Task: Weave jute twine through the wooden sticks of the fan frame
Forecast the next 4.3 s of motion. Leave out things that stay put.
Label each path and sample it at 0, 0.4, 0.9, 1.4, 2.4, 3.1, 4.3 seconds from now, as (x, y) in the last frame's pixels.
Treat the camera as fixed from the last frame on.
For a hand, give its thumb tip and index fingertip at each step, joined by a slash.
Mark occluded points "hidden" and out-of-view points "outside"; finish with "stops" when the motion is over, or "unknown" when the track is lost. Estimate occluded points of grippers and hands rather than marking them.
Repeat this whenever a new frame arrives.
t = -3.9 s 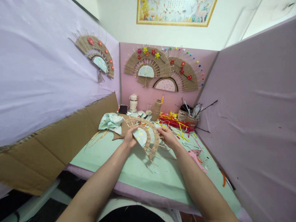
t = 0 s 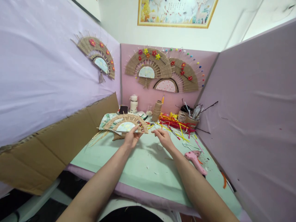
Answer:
semicircular fan frame with wooden sticks: (126, 123) (126, 122) (127, 123) (124, 122) (126, 121) (131, 123) (133, 123)
strand of jute twine: (153, 132) (150, 135) (152, 135) (148, 137) (153, 133) (153, 135) (157, 131)
left hand: (138, 126)/(139, 122) (139, 126)/(141, 122) (144, 129)/(147, 128) (142, 127)/(144, 126) (145, 131)/(146, 129) (145, 134)/(148, 128) (145, 137)/(149, 128)
right hand: (154, 131)/(153, 135) (150, 133)/(148, 136) (151, 132)/(149, 136) (148, 135)/(147, 139) (153, 132)/(152, 134) (152, 134)/(152, 136) (157, 128)/(158, 133)

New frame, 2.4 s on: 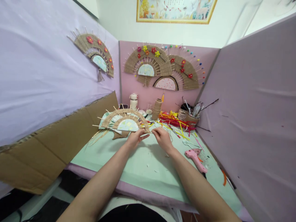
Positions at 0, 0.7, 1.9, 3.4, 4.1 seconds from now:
semicircular fan frame with wooden sticks: (126, 120) (131, 121) (133, 122) (143, 124) (143, 125)
left hand: (145, 129)/(146, 128) (145, 133)/(148, 126) (145, 135)/(149, 127) stops
right hand: (153, 131)/(152, 133) (152, 133)/(152, 135) (157, 127)/(158, 131) (154, 131)/(155, 133) (154, 131)/(153, 132)

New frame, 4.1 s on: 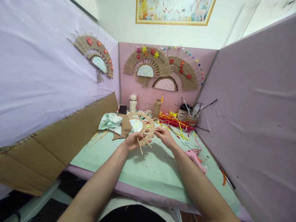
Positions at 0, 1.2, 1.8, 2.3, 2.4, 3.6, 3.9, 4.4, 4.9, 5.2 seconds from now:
semicircular fan frame with wooden sticks: (142, 125) (144, 127) (145, 128) (147, 129) (147, 129) (146, 128) (145, 130) (146, 131) (147, 133) (147, 133)
strand of jute twine: (156, 131) (160, 128) (160, 128) (161, 131) (161, 131) (161, 135) (160, 136) (162, 138) stops
left hand: (143, 136)/(150, 131) (144, 139)/(151, 135) (144, 140)/(152, 136) (144, 142)/(152, 138) (143, 142)/(153, 138) (141, 129)/(148, 129) (141, 127)/(148, 131) (142, 128)/(149, 131) stops
right hand: (153, 131)/(152, 132) (160, 126)/(161, 126) (159, 126)/(160, 127) (160, 128)/(160, 129) (160, 128)/(160, 129) (158, 128)/(160, 130) (157, 130)/(158, 132) (160, 133)/(162, 137) (161, 132)/(161, 132) (161, 131)/(161, 130)

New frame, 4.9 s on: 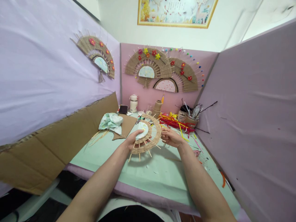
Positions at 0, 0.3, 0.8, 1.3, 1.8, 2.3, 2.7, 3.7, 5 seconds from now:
right hand: (161, 133)/(162, 132) (161, 132)/(161, 131) (163, 128)/(162, 129) (159, 132)/(161, 132) (160, 133)/(160, 133) (161, 131)/(159, 131) (161, 131)/(160, 132) (163, 130)/(163, 130) (169, 125)/(165, 126)

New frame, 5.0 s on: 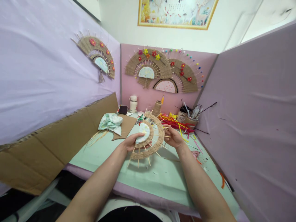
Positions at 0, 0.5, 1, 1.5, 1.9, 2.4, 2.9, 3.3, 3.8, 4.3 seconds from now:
semicircular fan frame with wooden sticks: (148, 137) (146, 141) (145, 142) (146, 144) (146, 145) (147, 146) (147, 147) stops
left hand: (145, 135)/(150, 138) (144, 132)/(149, 134) (144, 132)/(149, 135) (146, 134)/(149, 137) (146, 135)/(149, 138) (147, 137)/(149, 139) (148, 137)/(149, 140) (148, 138)/(150, 141) (149, 139)/(150, 142) (150, 140)/(150, 142)
right hand: (169, 126)/(164, 126) (166, 130)/(161, 131) (163, 133)/(162, 133) (160, 130)/(162, 132) (161, 131)/(162, 131) (162, 132)/(162, 132) (164, 136)/(163, 134) (165, 137)/(164, 135) (165, 138)/(164, 136) (164, 135)/(163, 134)

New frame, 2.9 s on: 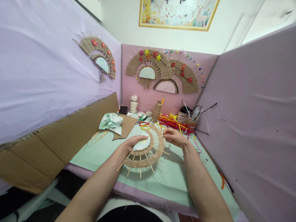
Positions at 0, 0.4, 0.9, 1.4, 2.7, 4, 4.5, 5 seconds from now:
semicircular fan frame with wooden sticks: (147, 147) (148, 147) (148, 148) (148, 149) (147, 145) (141, 137) (139, 120) (136, 121)
strand of jute twine: (166, 139) (166, 139) (166, 139) (165, 137) (166, 136) (161, 137) (155, 136) (155, 135)
left hand: (148, 138)/(150, 140) (148, 138)/(150, 141) (149, 139)/(150, 142) (150, 140)/(150, 143) (145, 135)/(149, 139) (142, 132)/(149, 126) (141, 133)/(147, 126) (145, 129)/(143, 131)
right hand: (164, 136)/(164, 134) (165, 137)/(164, 135) (166, 138)/(164, 136) (165, 135)/(164, 134) (164, 133)/(165, 135) (160, 129)/(159, 128) (156, 130)/(156, 131) (155, 130)/(156, 131)

